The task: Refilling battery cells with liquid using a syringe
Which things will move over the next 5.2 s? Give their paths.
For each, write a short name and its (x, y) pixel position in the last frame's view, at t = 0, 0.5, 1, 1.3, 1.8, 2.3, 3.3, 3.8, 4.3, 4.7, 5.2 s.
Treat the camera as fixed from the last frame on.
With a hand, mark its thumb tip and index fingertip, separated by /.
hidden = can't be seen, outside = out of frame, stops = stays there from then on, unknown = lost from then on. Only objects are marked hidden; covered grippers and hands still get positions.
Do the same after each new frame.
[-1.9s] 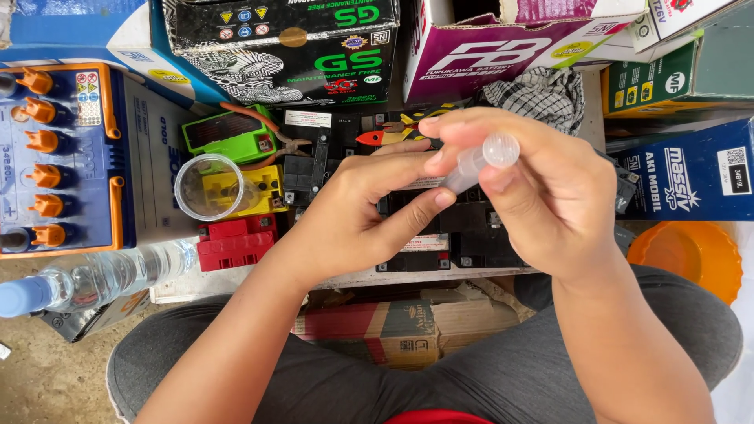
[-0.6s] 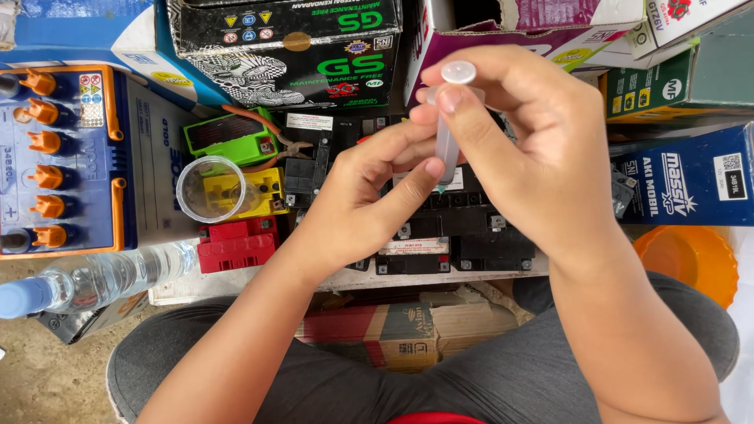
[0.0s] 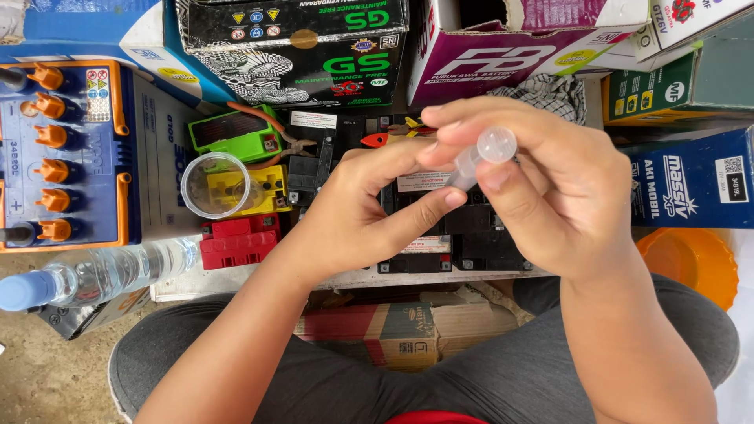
clear plastic syringe with needle: (469, 166) (456, 188) (464, 154) (461, 146) (462, 145) (463, 144) (466, 143) (462, 141) (463, 139) (461, 146) (458, 148)
left hand: (458, 199)/(470, 162) (453, 209)/(454, 180) (456, 190)/(474, 154) (455, 186)/(462, 153) (458, 185)/(464, 155) (458, 185)/(463, 171) (459, 187)/(464, 170) (455, 188)/(467, 162) (435, 121)/(474, 101) (454, 117)/(492, 85) (452, 122)/(487, 85)
right hand: (486, 159)/(447, 138) (470, 187)/(430, 177) (487, 142)/(447, 128) (483, 123)/(447, 106) (478, 112)/(449, 100) (477, 111)/(450, 99) (473, 101)/(461, 99) (471, 91)/(460, 87) (484, 86)/(467, 81) (473, 96)/(459, 96) (469, 90)/(459, 87)

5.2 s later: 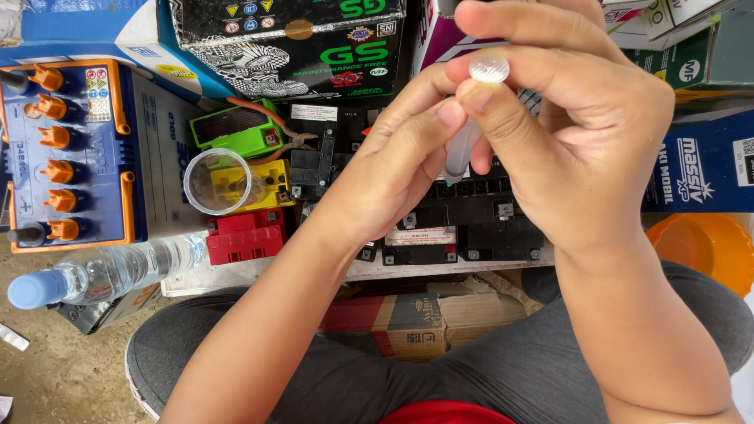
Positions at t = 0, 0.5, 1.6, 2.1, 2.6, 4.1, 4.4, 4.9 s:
clear plastic syringe with needle: (463, 138) (455, 138) (478, 162) (335, 249) (315, 225) (283, 205) (288, 200) (266, 196)
left hand: (456, 111)/(492, 71) (452, 109)/(488, 72) (449, 176)/(479, 151) (344, 278)/(390, 269) (291, 296)/(304, 242) (267, 280)/(290, 256) (261, 299)/(301, 270) (201, 248)/(88, 163)
right hand: (473, 77)/(463, 73) (457, 72)/(452, 64) (469, 164)/(461, 82) (415, 318)/(402, 197) (423, 314)/(405, 258) (373, 241)/(363, 218) (315, 227)/(310, 204) (301, 225)/(295, 203)

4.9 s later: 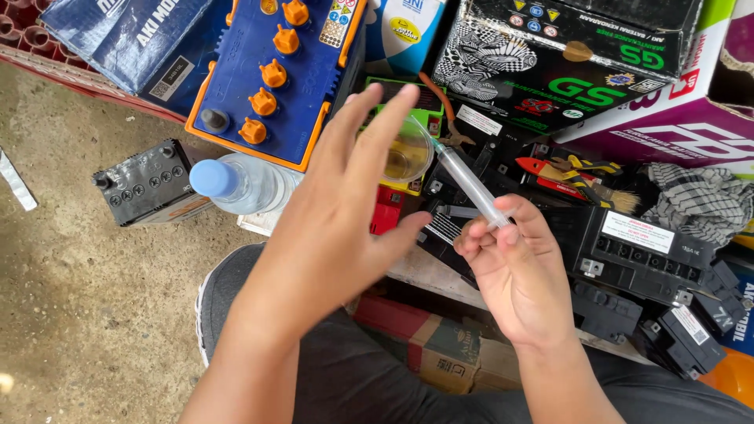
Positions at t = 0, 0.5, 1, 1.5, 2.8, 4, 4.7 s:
clear plastic syringe with needle: (474, 188) (519, 227) (533, 247) (605, 274) outside outside outside
clear plastic cup: (404, 151) (417, 162) (428, 178) (419, 160) (526, 176) stops
left hand: (424, 216)/(411, 95) (402, 199)/(423, 101) (416, 218)/(435, 137) (418, 193)/(421, 109) (605, 334)/(643, 252) (648, 293)/(668, 239) (641, 285)/(667, 235)
right hand: (507, 232)/(499, 207) (558, 285)/(547, 257) (560, 311)/(555, 281) (662, 329)/(647, 273) outside outside outside

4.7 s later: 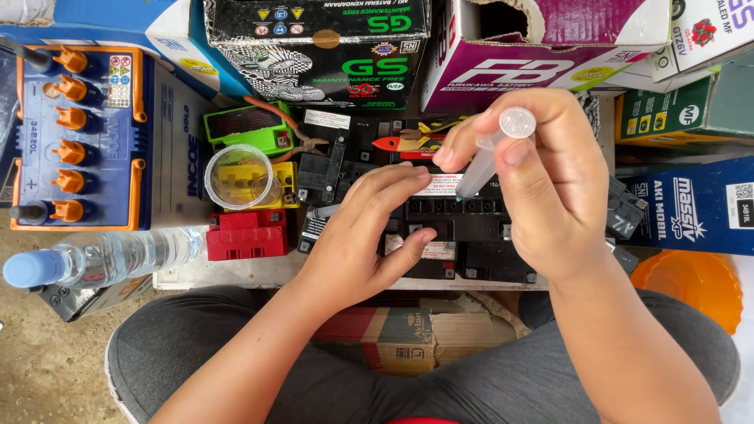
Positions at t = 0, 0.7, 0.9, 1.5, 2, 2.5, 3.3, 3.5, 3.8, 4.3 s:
clear plastic syringe with needle: (482, 165) (475, 177) (476, 176) (469, 148) (473, 135) (478, 140) (492, 178) (488, 169) stops
left hand: (431, 232)/(425, 180) (413, 211)/(426, 177) (410, 211)/(426, 171) (473, 186)/(485, 159) (475, 176)/(479, 150) (475, 181)/(494, 136) (483, 208)/(509, 163) (478, 202)/(496, 167) (478, 201)/(495, 166) (474, 201)/(493, 160)
right hand: (513, 144)/(486, 128) (496, 165)/(462, 154) (501, 159)/(459, 147) (493, 132)/(455, 117) (495, 107)/(470, 90) (506, 109)/(472, 93) (527, 165)/(497, 149) (518, 152)/(495, 135) (525, 140)/(504, 126) (529, 126)/(515, 113)

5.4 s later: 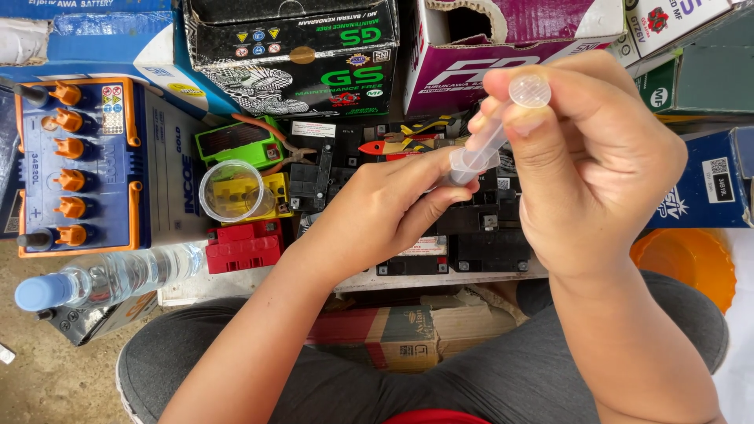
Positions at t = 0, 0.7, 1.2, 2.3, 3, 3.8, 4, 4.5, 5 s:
clear plastic syringe with needle: (474, 155) (473, 157) (471, 151) (472, 149) (479, 147) (472, 149) (470, 147) (438, 130) (383, 266)
left hand: (461, 197)/(473, 156) (458, 198)/(470, 164) (456, 195)/(473, 146) (453, 165)/(482, 150) (460, 171)/(484, 157) (456, 166)/(481, 164) (454, 162)/(478, 163) (428, 160)/(453, 157) (384, 237)/(413, 238)
right hand: (519, 99)/(496, 79) (521, 94)/(497, 76) (518, 85)/(491, 78) (495, 108)/(486, 93) (531, 75)/(513, 69) (507, 83)/(491, 63) (513, 99)/(482, 57) (540, 165)/(549, 113) (535, 244)/(505, 182)

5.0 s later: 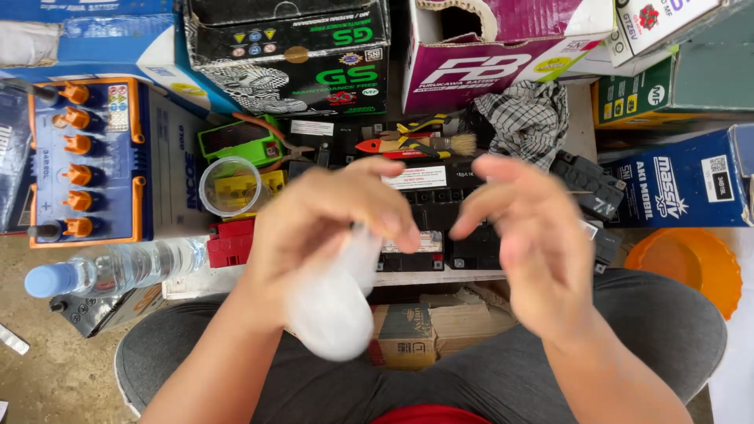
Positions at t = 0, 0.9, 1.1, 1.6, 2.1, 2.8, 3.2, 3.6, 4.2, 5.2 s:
clear plastic syringe with needle: (357, 259) (305, 308) (365, 310) (637, 367) outside outside (746, 340) (738, 337) outside (525, 301)
left hand: (358, 231)/(386, 233) (274, 336)/(272, 305) (290, 326)/(294, 277) (631, 387)/(646, 359) outside outside outside outside outside (471, 316)/(447, 262)
right hand: (514, 241)/(488, 181) outside/(338, 291) outside/(359, 328) outside/(601, 370) outside outside (737, 348)/(742, 335) (725, 346)/(729, 334) (740, 345)/outside (529, 308)/(514, 278)

